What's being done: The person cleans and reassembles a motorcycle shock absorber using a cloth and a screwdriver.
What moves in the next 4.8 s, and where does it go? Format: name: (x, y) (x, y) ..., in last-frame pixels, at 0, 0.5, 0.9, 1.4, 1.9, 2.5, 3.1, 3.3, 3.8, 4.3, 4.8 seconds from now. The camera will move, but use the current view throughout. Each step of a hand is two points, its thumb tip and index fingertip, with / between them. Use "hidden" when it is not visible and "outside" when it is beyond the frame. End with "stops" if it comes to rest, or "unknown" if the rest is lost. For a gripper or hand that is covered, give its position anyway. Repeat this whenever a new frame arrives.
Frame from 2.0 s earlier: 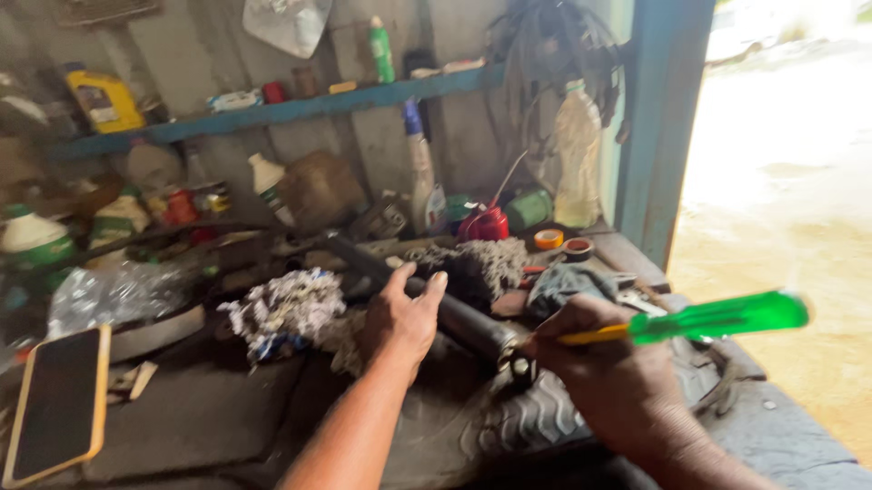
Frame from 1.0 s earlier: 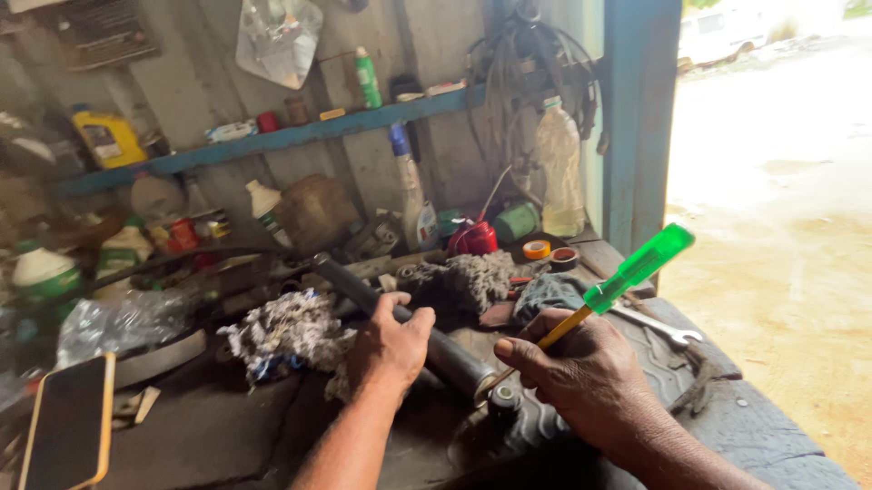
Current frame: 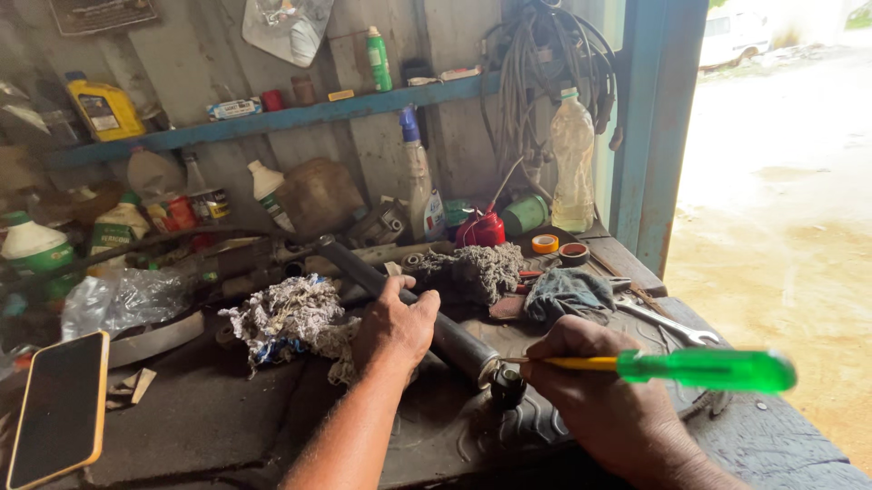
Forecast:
green-handled screwdriver: (638, 365) (637, 368) (634, 351) (646, 355) (645, 345) (645, 355) (644, 353) (647, 338) (645, 318) (650, 325) (645, 326)
left hand: (433, 296)/(407, 282) (431, 297)/(406, 283) (431, 297)/(406, 285) (432, 298)/(406, 284) (434, 298)/(408, 282) (432, 299)/(408, 285) (435, 299)/(407, 286) (436, 296)/(410, 280) (449, 295)/(418, 288) stops
right hand: (519, 370)/(535, 363) (509, 375)/(524, 370) (508, 369)/(526, 366) (516, 366)/(530, 369) (518, 365)/(529, 362) (518, 368)/(529, 365) (518, 364)/(532, 367) (519, 362)/(532, 362) (530, 347)/(538, 357) (531, 346)/(538, 354) (522, 354)/(531, 360)

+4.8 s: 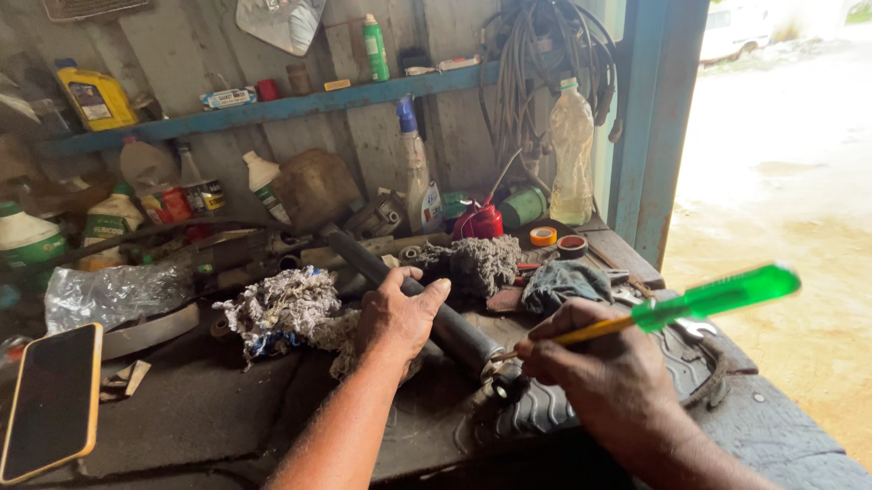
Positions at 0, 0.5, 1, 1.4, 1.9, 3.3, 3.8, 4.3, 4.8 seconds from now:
green-handled screwdriver: (644, 317) (643, 310) (643, 310) (651, 314) (665, 330) (692, 307) (707, 351) (633, 374) (660, 358)
dark teal cloth: (567, 284) (567, 284) (567, 284) (567, 284) (567, 284) (582, 269) (536, 370) (525, 377) (525, 377)
small white cotton rag: (347, 346) (347, 346) (347, 346) (347, 346) (365, 391) (286, 387) stops
left hand: (450, 284)/(417, 274) (446, 284)/(414, 263) (455, 288)/(418, 268) (455, 288)/(417, 266) (404, 300)/(386, 303) (548, 269)/(545, 261) (463, 334)/(468, 326) (454, 370)/(475, 315) (458, 367)/(483, 320)
right hand: (520, 344)/(529, 350) (525, 336)/(539, 351) (521, 335)/(538, 348) (526, 334)/(536, 341) (581, 301)/(579, 302) (628, 266)/(626, 278) (602, 295)/(592, 296) (530, 359)/(529, 348) (541, 355)/(545, 354)

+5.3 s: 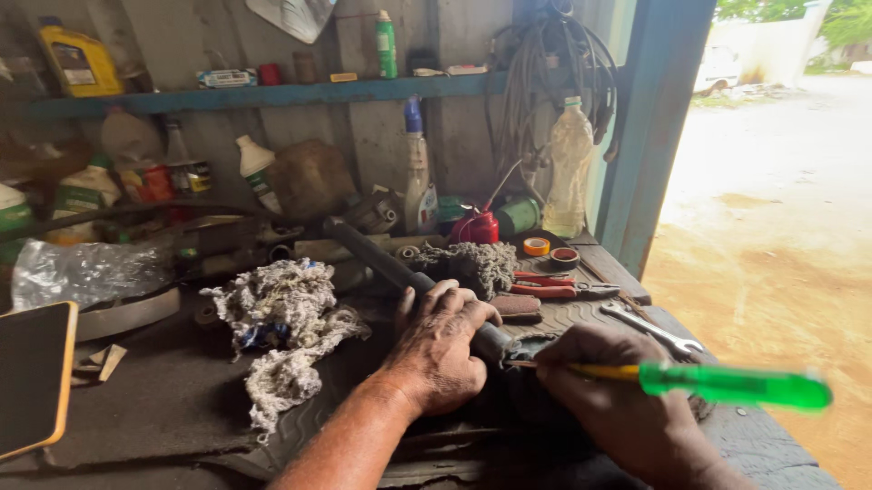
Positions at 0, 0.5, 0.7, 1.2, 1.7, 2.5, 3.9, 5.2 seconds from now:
green-handled screwdriver: (654, 376) (737, 326) (651, 348) (576, 377) (595, 377) stops
dark teal cloth: (548, 374) (548, 374) (548, 374) (548, 374) (507, 377) (522, 372) (524, 356) (526, 353)
right hand: (542, 373)/(548, 368) (624, 300)/(610, 299) (601, 311)/(591, 306) (580, 323)/(560, 304) (508, 384)/(505, 378) (510, 350)/(524, 346) (511, 364)/(512, 346) (520, 365)/(516, 356)

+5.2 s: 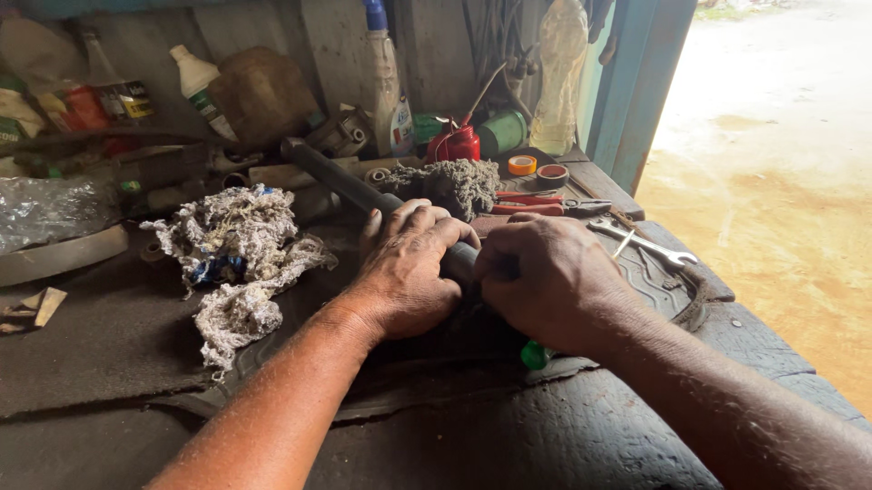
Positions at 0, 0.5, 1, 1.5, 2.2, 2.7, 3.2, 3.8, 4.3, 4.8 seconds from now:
dark teal cloth: (501, 269) (494, 261) (509, 254) (518, 274) (514, 275) (502, 265) (515, 257) (573, 207) (413, 158) (295, 221)
left hand: (447, 293)/(473, 246) (449, 292)/(473, 242) (445, 289)/(471, 252) (444, 289)/(468, 244) (442, 287)/(467, 246) (445, 289)/(469, 242) (446, 288)/(467, 244) (443, 289)/(466, 239) (422, 180)/(431, 166) (393, 233)/(406, 163)
right hand: (495, 284)/(491, 275) (479, 273)/(494, 266) (494, 269)/(499, 257) (505, 269)/(512, 252) (499, 270)/(501, 256) (491, 276)/(491, 266) (502, 267)/(505, 255) (590, 160)/(596, 147) (515, 191)/(510, 170) (590, 285)/(565, 283)

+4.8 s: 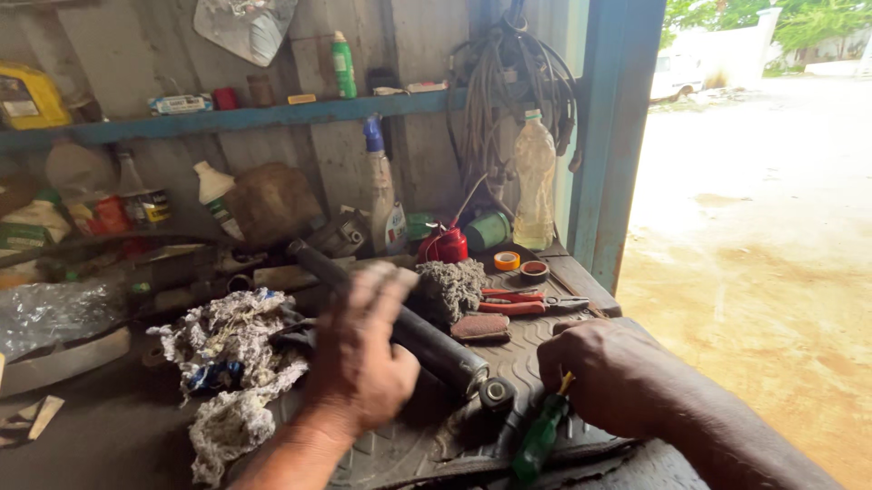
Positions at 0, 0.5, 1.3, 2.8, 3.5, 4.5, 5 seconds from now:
green-handled screwdriver: (557, 403) (576, 266) (563, 260) (561, 269) (547, 281) (560, 272) (542, 285)
black shock absorber: (399, 323) (398, 322) (393, 318) (392, 320) (394, 319) (384, 323) (380, 326)
left hand: (389, 342)/(401, 278) (438, 399)/(448, 313) (468, 409)/(444, 315) (468, 409)/(446, 315) (468, 407)/(445, 314) (445, 407)/(436, 334) (452, 406)/(431, 338)
right hand: (577, 388)/(553, 386) (564, 282)/(559, 281) (500, 338)/(508, 335) (493, 323)/(508, 338) (491, 332)/(512, 353) (486, 330)/(500, 349) (478, 341)/(496, 357)

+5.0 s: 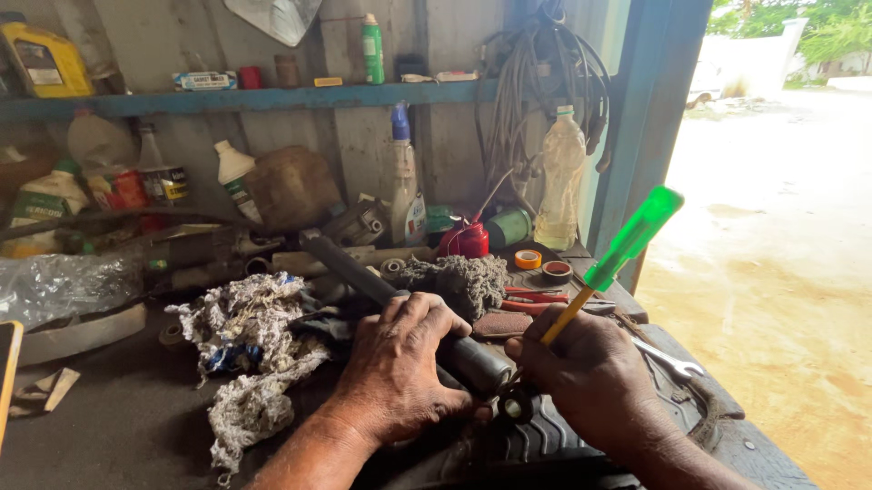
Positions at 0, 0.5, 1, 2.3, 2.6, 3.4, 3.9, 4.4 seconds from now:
green-handled screwdriver: (593, 286) (594, 288) (603, 286) (605, 305) (580, 312) (692, 431) (689, 403) (682, 402)
left hand: (482, 405)/(462, 333) (475, 408)/(462, 329) (475, 412)/(459, 329) (470, 404)/(460, 329) (471, 408)/(472, 326) (477, 409)/(480, 313) (483, 414)/(484, 319) (478, 410)/(481, 321)
right hand: (512, 339)/(529, 357) (509, 344)/(529, 366) (511, 344)/(519, 359) (511, 358)/(516, 355) (503, 353)/(518, 356) (553, 392)/(561, 384) (552, 393)/(554, 378) (546, 389)/(550, 374)

